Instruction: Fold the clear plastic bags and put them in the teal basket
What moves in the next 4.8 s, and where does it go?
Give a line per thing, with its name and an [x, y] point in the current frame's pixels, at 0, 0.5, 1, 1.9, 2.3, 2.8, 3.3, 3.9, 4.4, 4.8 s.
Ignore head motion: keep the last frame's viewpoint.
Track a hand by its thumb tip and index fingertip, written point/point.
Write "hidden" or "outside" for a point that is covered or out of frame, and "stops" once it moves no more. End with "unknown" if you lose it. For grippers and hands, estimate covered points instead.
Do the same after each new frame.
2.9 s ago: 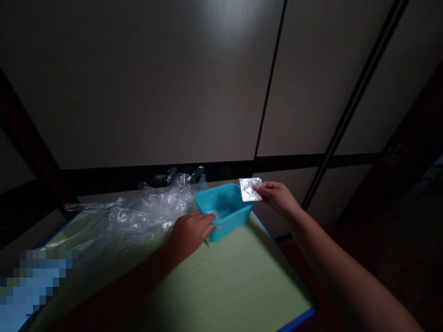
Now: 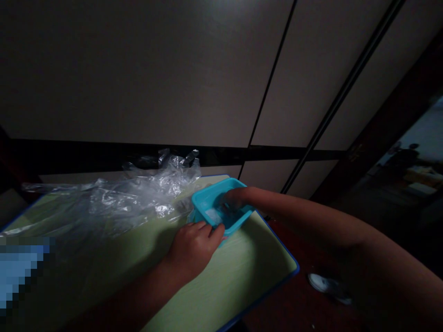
teal plastic basket: [222, 209] [221, 208] [221, 208] [224, 209] [225, 206] [221, 193] [222, 197] stops
loose clear plastic bag: hidden hidden hidden hidden hidden [87, 234] [53, 248] [68, 237] [127, 241] [140, 262]
left hand: [222, 234]/[218, 233] [222, 232]/[218, 231] [223, 233]/[217, 230] [219, 232]/[211, 228] [210, 225]/[205, 208] [133, 229]/[130, 226] outside/[42, 217] outside/[46, 217] [74, 257]/[125, 224] [140, 258]/[141, 259]
right hand: [234, 212]/[227, 213] [229, 210]/[227, 211] [230, 212]/[225, 209] [234, 210]/[225, 202] [242, 217]/[242, 213] [231, 206]/[230, 198] [139, 234]/[134, 212] [104, 245]/[107, 243] [130, 208]/[151, 207] [146, 222]/[154, 228]

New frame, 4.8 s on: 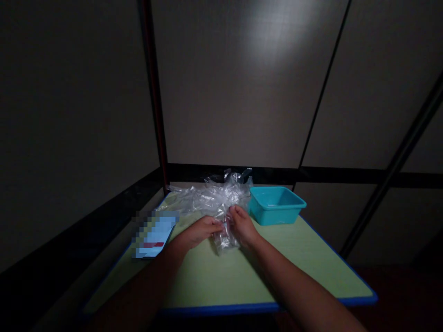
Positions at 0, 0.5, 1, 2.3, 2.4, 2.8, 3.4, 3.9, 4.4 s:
loose clear plastic bag: [226, 231] [214, 228] [215, 210] [213, 230] [216, 230] [218, 226] [222, 225] [224, 244] [221, 257]
left hand: [227, 228]/[224, 232] [218, 211]/[215, 222] [205, 202]/[205, 214] [209, 211]/[206, 216] [211, 212]/[207, 216] [212, 214]/[209, 218] [213, 213]/[210, 221] [216, 221]/[216, 230] [218, 222]/[217, 228]
right hand: [231, 206]/[231, 214] [214, 231]/[221, 224] [233, 206]/[234, 214] [221, 234]/[218, 217] [224, 222]/[223, 222] [237, 202]/[233, 211] [239, 206]/[241, 199] [227, 210]/[226, 211] [224, 225]/[220, 222]

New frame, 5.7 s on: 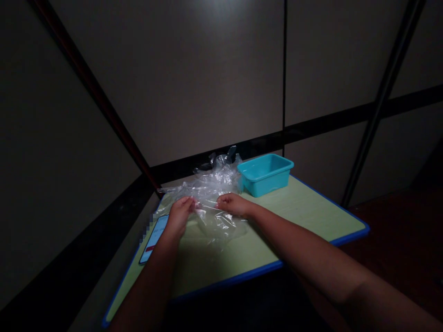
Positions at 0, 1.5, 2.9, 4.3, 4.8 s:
loose clear plastic bag: [215, 220] [218, 215] [212, 216] [215, 236] [214, 238]
left hand: [196, 197]/[196, 201] [210, 207]/[209, 202] [190, 199]/[188, 200] [213, 216]/[209, 205] [208, 209]/[207, 215]
right hand: [215, 209]/[222, 209] [226, 182]/[224, 191] [230, 189]/[231, 195] [225, 244]/[214, 207] [226, 245]/[215, 211]

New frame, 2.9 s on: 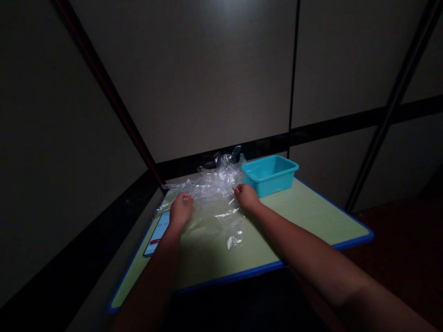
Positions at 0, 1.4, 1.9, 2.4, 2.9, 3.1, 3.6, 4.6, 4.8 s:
loose clear plastic bag: [215, 214] [217, 233] [217, 235] [213, 234] stops
left hand: [194, 196]/[192, 197] [216, 213]/[213, 203] [212, 206]/[211, 212] [184, 187]/[191, 193] [211, 205]/[210, 210] [209, 205]/[209, 210] [194, 192]/[198, 202] [196, 194]/[197, 202] [196, 195]/[198, 203]
right hand: [234, 188]/[235, 194] [227, 241]/[218, 205] [228, 243]/[218, 209] [226, 239]/[220, 204] unknown

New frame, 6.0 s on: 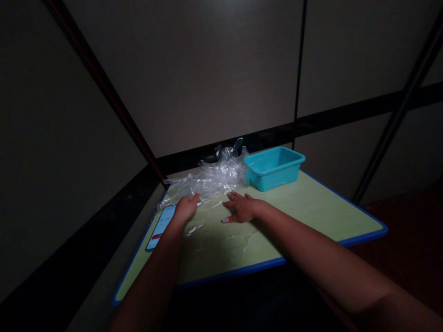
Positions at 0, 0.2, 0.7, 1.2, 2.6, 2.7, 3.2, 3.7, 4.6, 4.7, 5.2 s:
left hand: [199, 192]/[201, 203] [199, 193]/[201, 203] [195, 186]/[199, 206] [195, 184]/[200, 201] [208, 190]/[214, 199] [206, 189]/[213, 198] [213, 195]/[216, 201] [198, 187]/[202, 196] [200, 204]/[195, 205] [202, 206]/[195, 208] [199, 204]/[193, 207]

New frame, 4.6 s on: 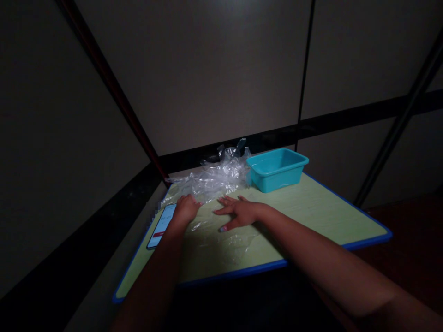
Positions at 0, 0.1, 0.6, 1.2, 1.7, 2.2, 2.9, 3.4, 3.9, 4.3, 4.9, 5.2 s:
left hand: [202, 203]/[197, 205] [204, 206]/[197, 207] [201, 203]/[195, 206] [206, 211]/[197, 213] [208, 201]/[202, 207] [206, 195]/[204, 199] [212, 200]/[212, 204] [217, 199]/[217, 204] [218, 204]/[212, 210] [216, 202]/[212, 209] [214, 194]/[211, 205] [216, 198]/[213, 209]

